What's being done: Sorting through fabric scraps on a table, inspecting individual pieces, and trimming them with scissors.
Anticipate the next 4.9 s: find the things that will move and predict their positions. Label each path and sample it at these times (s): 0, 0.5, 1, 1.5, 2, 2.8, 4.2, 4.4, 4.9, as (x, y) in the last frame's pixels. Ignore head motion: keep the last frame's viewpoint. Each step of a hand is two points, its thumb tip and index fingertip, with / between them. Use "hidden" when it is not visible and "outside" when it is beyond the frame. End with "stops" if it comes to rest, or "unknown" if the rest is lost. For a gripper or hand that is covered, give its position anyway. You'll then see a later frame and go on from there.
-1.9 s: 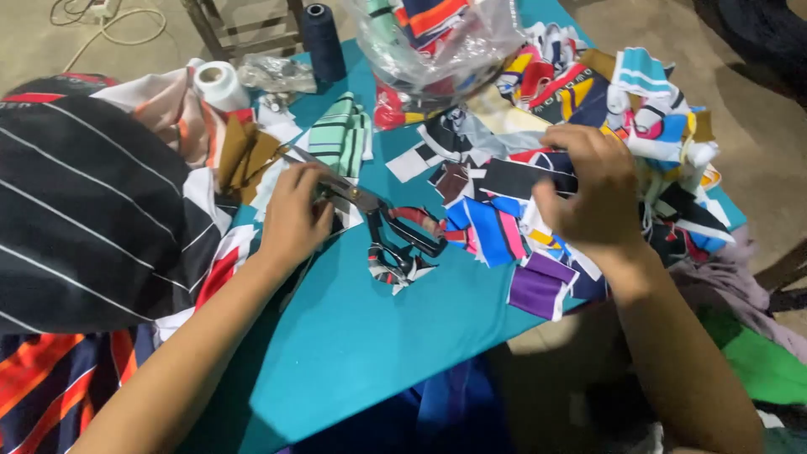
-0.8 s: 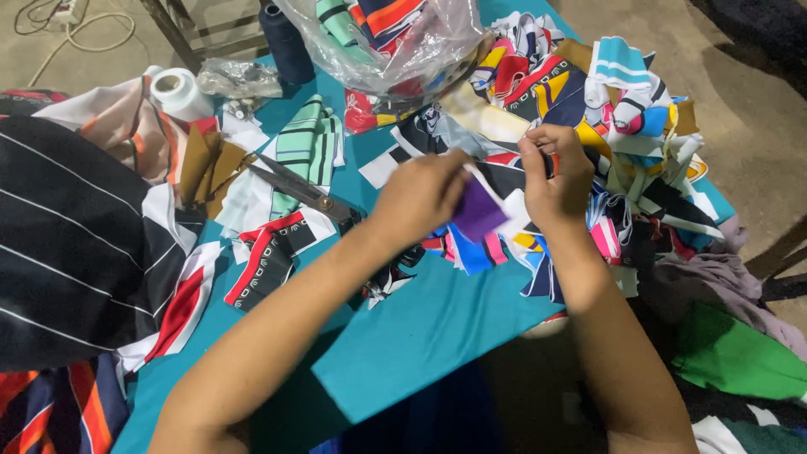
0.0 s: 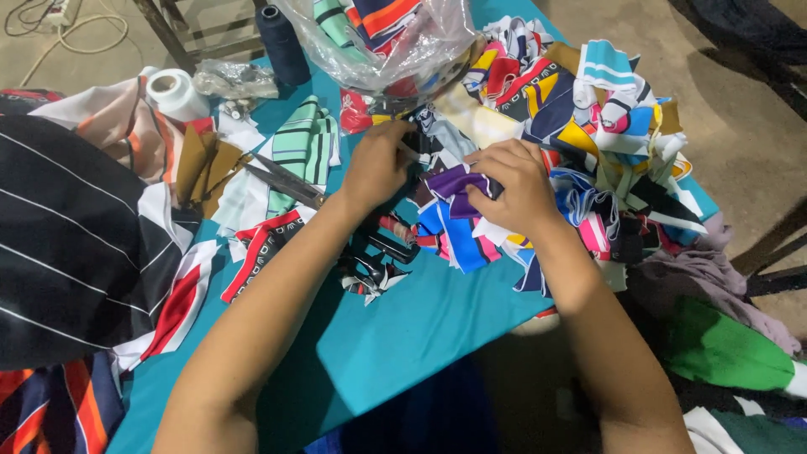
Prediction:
purple fabric scrap with white edge: (459, 189) (461, 189) (449, 181) (425, 187) stops
black fabric strip with white edges: (416, 141) (424, 156) (234, 298) (113, 361) (54, 361) outside (10, 367) (16, 354) outside
left hand: (409, 155)/(417, 135) (414, 167)/(412, 156) (256, 245)/(256, 271) (206, 282)/(210, 267) (169, 263)/(179, 281) (185, 277)/(173, 285) (207, 299)/(194, 293) (204, 298)/(193, 289) (198, 305)/(185, 261)
right hand: (465, 184)/(472, 177) (468, 182)/(473, 176) (460, 174)/(465, 166) (335, 230)/(304, 189) (226, 297)/(231, 291) (217, 278)/(213, 278) (213, 279)/(206, 285) (214, 275)/(204, 284) (207, 246)/(189, 250)

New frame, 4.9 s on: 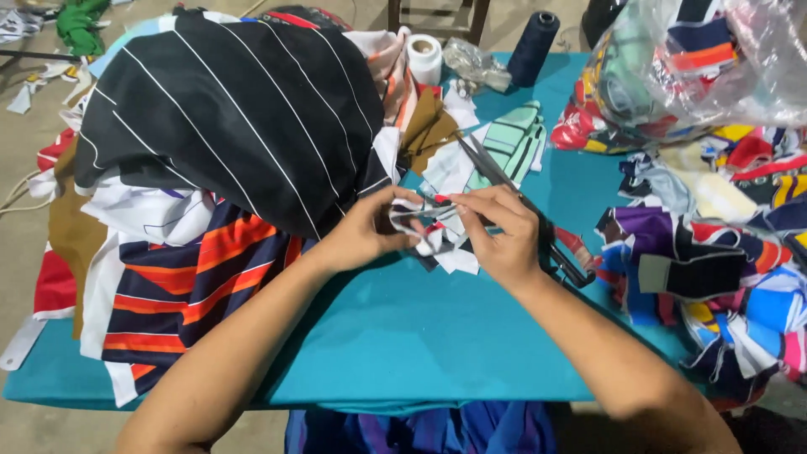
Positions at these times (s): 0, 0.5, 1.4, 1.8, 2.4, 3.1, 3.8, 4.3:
black fabric strip with white edges: (425, 224) (426, 236) (432, 253) (431, 250) (438, 225) (432, 219) (444, 224) (438, 231)
left hand: (420, 244)/(426, 204) (427, 257)/(452, 229) (432, 241)/(450, 239) (434, 244)/(453, 232) (438, 213)/(451, 184) (422, 216)/(436, 171) (433, 212)/(429, 187) (451, 228)/(447, 213)
right hand: (463, 201)/(450, 197) (462, 210)/(447, 202) (450, 219)/(442, 209) (447, 215)/(438, 209) (454, 206)/(463, 216) (455, 212)/(450, 199) (455, 204)/(446, 202) (449, 233)/(432, 203)

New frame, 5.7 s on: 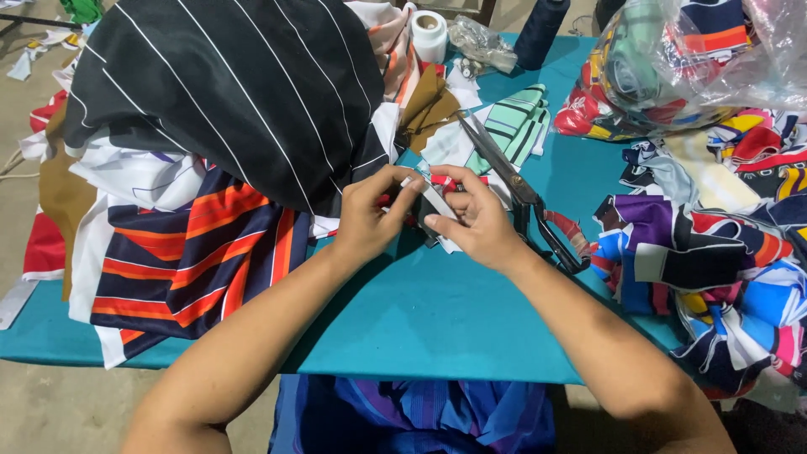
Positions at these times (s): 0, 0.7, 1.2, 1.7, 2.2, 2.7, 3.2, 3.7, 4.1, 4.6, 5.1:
black fabric strip with white edges: (431, 204) (422, 208) (418, 198) (410, 193) (439, 219) (440, 207) (444, 211) (427, 184) (446, 201) (431, 193) (421, 198)
left hand: (420, 182)/(426, 181) (374, 168)/(396, 157) (357, 155)/(379, 147) (346, 152)/(366, 140) (450, 215)/(449, 198) (429, 188)/(424, 194) (432, 193)/(433, 194) (389, 164)/(392, 164) (438, 206)/(436, 191) (412, 192)/(421, 178) (417, 186)/(418, 181)
right hand: (430, 218)/(431, 174) (421, 221)/(429, 240) (438, 217)/(437, 217) (436, 215)/(440, 220) (441, 210)/(446, 232) (435, 207)/(437, 216) (435, 213)/(431, 197) (446, 199)/(439, 188) (446, 198)/(440, 196) (449, 200)/(441, 196) (441, 208)/(440, 199)

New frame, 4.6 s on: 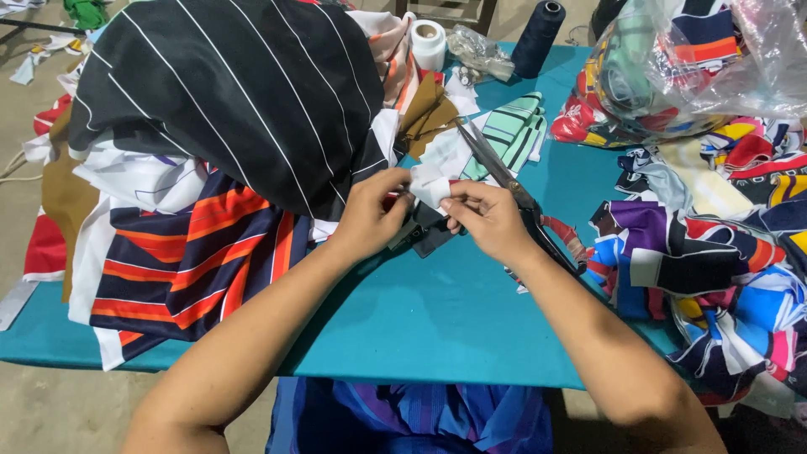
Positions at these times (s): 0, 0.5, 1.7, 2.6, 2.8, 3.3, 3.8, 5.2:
black fabric strip with white edges: (429, 197) (419, 201) (445, 217) (418, 229) (434, 232) (440, 234) (442, 235) (442, 229)
left hand: (411, 196)/(419, 182) (416, 190)/(417, 185) (402, 185)/(394, 151) (426, 188)/(434, 185) (424, 187)/(432, 197) (435, 201)/(437, 219) (437, 203)/(437, 216) (429, 198)/(450, 167)
right hand: (446, 204)/(439, 200) (438, 212)/(438, 203) (491, 169)/(487, 154) (431, 228)/(425, 199) (485, 214)/(519, 164) (537, 206)/(528, 158) (591, 285)/(597, 284) (442, 201)/(450, 175)

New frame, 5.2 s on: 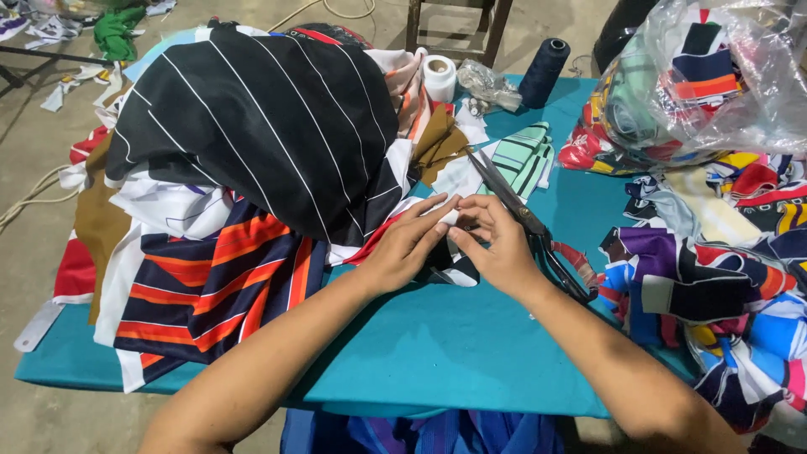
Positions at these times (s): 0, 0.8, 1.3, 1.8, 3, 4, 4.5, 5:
black fabric strip with white edges: (454, 256) (455, 261) (455, 261) (460, 264) (460, 268) (410, 223) (423, 189) (444, 171)
left hand: (441, 227)/(462, 198) (434, 226)/(457, 206) (434, 227)/(451, 208) (434, 224)/(446, 203) (439, 228)/(448, 207) (336, 154)/(340, 151) (307, 142)/(306, 145) (328, 152)/(325, 148)
right hand: (453, 229)/(461, 204) (453, 230)/(447, 222) (455, 225)/(454, 219) (449, 234)/(446, 222) (453, 233)/(451, 229) (461, 269)/(458, 273) (514, 226)/(503, 227) (539, 180)/(538, 163)

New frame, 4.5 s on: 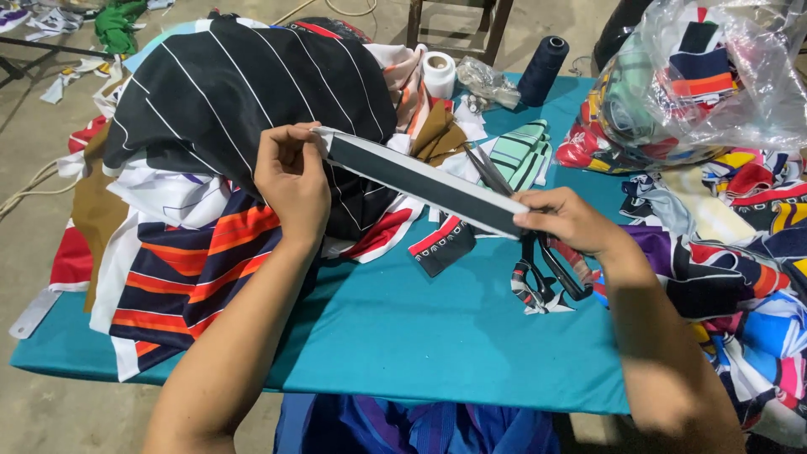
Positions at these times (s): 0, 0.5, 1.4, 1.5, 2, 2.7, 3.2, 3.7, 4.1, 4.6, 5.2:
black fabric strip with white edges: (422, 183) (444, 166) (488, 204) (486, 205) (490, 202) (494, 219) (497, 215) (498, 209) (500, 211) (496, 220) (427, 248)
left hand: (308, 134)/(308, 136) (329, 144)/(327, 140) (394, 209)/(404, 202) (396, 212)/(408, 206) (405, 219)/(410, 198) (420, 238)/(422, 227) (421, 249)/(425, 233) (419, 251)/(422, 242) (423, 244)/(424, 235) (426, 241)/(431, 234) (422, 240)/(428, 224)
right hand: (512, 222)/(501, 223) (537, 177)/(537, 160) (565, 163)/(567, 163) (562, 172)/(563, 172) (567, 170)/(571, 164) (563, 179)/(561, 174) (572, 172)/(574, 166) (584, 161)/(584, 153) (580, 164)/(579, 157) (570, 171)/(567, 163) (442, 225)/(436, 223)

